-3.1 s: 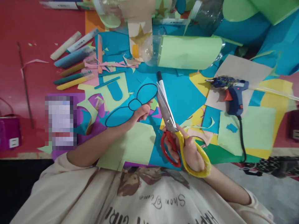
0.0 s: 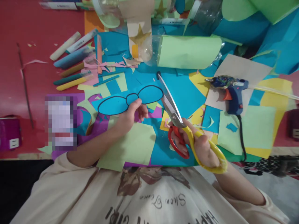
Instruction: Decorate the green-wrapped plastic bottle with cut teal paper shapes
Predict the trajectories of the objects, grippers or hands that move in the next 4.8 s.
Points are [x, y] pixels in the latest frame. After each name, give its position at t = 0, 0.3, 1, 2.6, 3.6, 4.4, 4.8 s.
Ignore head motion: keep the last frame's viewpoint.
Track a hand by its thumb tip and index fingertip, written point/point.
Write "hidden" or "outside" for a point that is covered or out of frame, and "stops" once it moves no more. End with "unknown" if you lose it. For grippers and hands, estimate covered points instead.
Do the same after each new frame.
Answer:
teal paper propeller shape with black outline: [133, 100] [133, 99] [134, 98] [131, 94] [131, 92] [137, 95] [137, 95]
scissors with red and yellow handles: [179, 123] [181, 122] hidden [185, 128] hidden hidden [178, 125]
left hand: [142, 97]/[145, 115] [143, 97]/[146, 114] [146, 97]/[146, 113] [152, 101]/[150, 113] [151, 99]/[147, 115] [155, 105]/[149, 120] [156, 106]/[151, 121]

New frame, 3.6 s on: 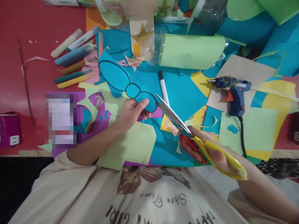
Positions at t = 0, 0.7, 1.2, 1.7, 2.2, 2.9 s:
teal paper propeller shape with black outline: [132, 91] [138, 94] [138, 95] [139, 93] [141, 92] [143, 91]
left hand: [153, 98]/[147, 114] [156, 105]/[149, 120] [157, 105]/[151, 121] [153, 103]/[151, 119] [153, 102]/[149, 118] [153, 102]/[147, 118]

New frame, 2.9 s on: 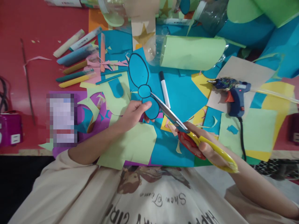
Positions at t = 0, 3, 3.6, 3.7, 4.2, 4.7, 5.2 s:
teal paper propeller shape with black outline: [144, 91] [156, 93] [156, 95] [156, 95] [156, 95] [156, 95] [155, 98]
scissors with red and yellow handles: [183, 128] [180, 121] [177, 121] stops
left hand: [154, 102]/[148, 118] [163, 93]/[150, 114] [162, 97]/[148, 116] [162, 97]/[148, 116] [160, 95]/[145, 115] [160, 95]/[145, 115] [164, 102]/[154, 118]
right hand: [204, 147]/[173, 133] [224, 130]/[174, 138] [218, 127]/[168, 135] [219, 128]/[169, 134] [213, 127]/[171, 135] [210, 127]/[165, 130] [214, 129]/[171, 134]

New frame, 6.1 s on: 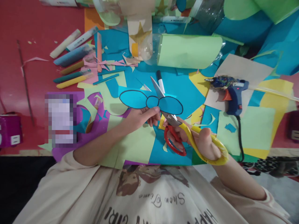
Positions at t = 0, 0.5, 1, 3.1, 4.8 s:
left hand: [164, 109]/[158, 122] [164, 107]/[157, 120] [164, 108]/[157, 120] [157, 105]/[150, 123] [156, 99]/[146, 113]
right hand: [207, 130]/[163, 129] [206, 131]/[169, 132] [206, 134]/[167, 130] [211, 140]/[175, 138] unknown

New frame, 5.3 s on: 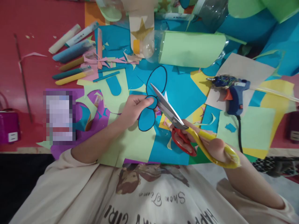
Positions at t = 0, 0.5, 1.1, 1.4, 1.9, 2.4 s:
teal paper propeller shape with black outline: [151, 102] [155, 103] [160, 104] [160, 103] [164, 102] [164, 102]

